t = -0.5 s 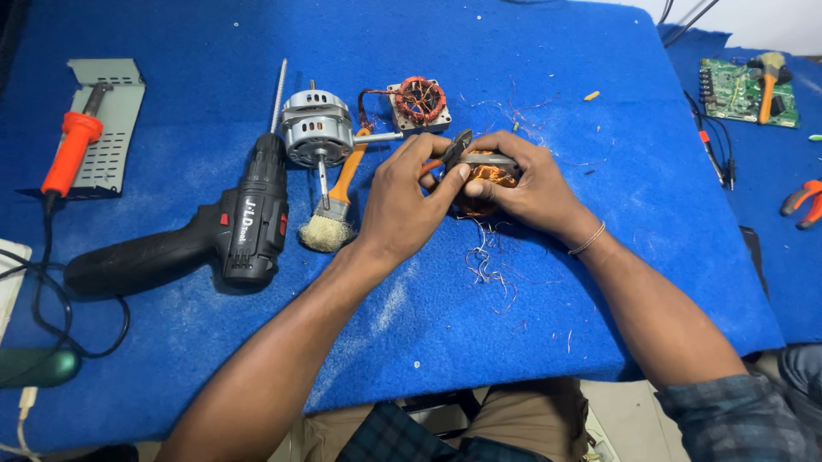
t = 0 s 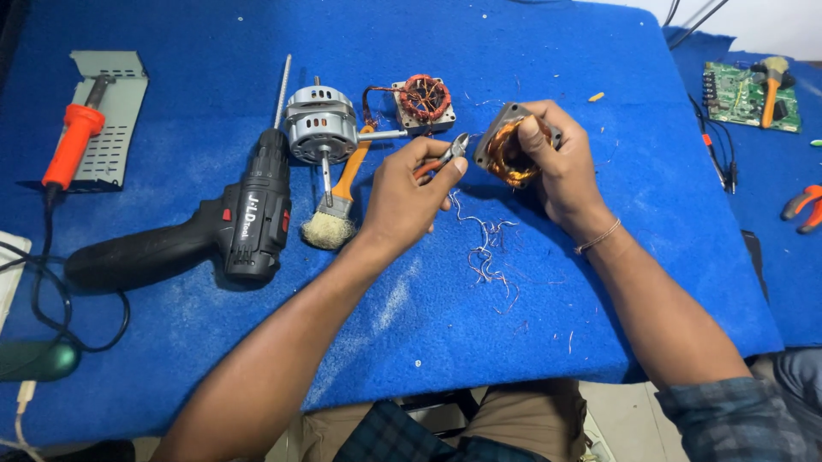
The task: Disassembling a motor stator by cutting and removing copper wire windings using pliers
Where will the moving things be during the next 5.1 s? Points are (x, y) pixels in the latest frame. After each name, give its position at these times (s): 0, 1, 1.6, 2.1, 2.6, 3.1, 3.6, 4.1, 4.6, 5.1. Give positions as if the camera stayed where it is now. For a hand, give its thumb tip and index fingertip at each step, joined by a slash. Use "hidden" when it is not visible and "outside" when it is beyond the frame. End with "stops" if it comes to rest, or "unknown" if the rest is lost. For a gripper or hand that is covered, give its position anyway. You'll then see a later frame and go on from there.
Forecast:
orange-handled cutting pliers: (439, 160) (446, 170) (445, 167) (444, 166) (446, 166) (446, 168) (449, 171) (457, 183) stops
square stator with copper windings: (516, 146) (548, 123) (515, 149) (516, 152) (523, 141) stops
left hand: (463, 161)/(460, 155) (468, 173)/(464, 171) (462, 171)/(463, 164) (459, 171)/(460, 164) (460, 174)/(461, 165) (462, 174)/(463, 166) (468, 176)/(467, 174) (472, 192)/(472, 185) (459, 178)/(465, 162) (458, 154)/(466, 172)
right hand: (524, 115)/(509, 114) (573, 87)/(551, 105) (484, 144)/(507, 109) (500, 126)/(511, 110) (518, 122)/(519, 105) (530, 120)/(522, 102) (568, 98)/(555, 96) (547, 106)/(535, 106) (520, 122)/(507, 117) (521, 121)/(508, 116)

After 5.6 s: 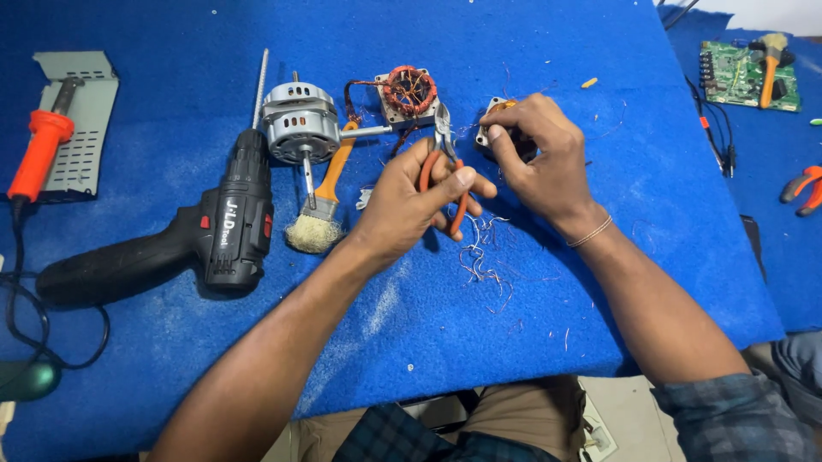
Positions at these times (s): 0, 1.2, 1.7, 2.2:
orange-handled cutting pliers: (444, 167) (468, 191) (473, 193) (475, 193)
left hand: (477, 173)/(455, 175) (487, 213)/(472, 209) (485, 220)/(477, 214) (488, 219)/(469, 219)
right hand: (489, 123)/(478, 119) (481, 136)/(471, 120) (474, 142)/(468, 124) (478, 145)/(468, 123)

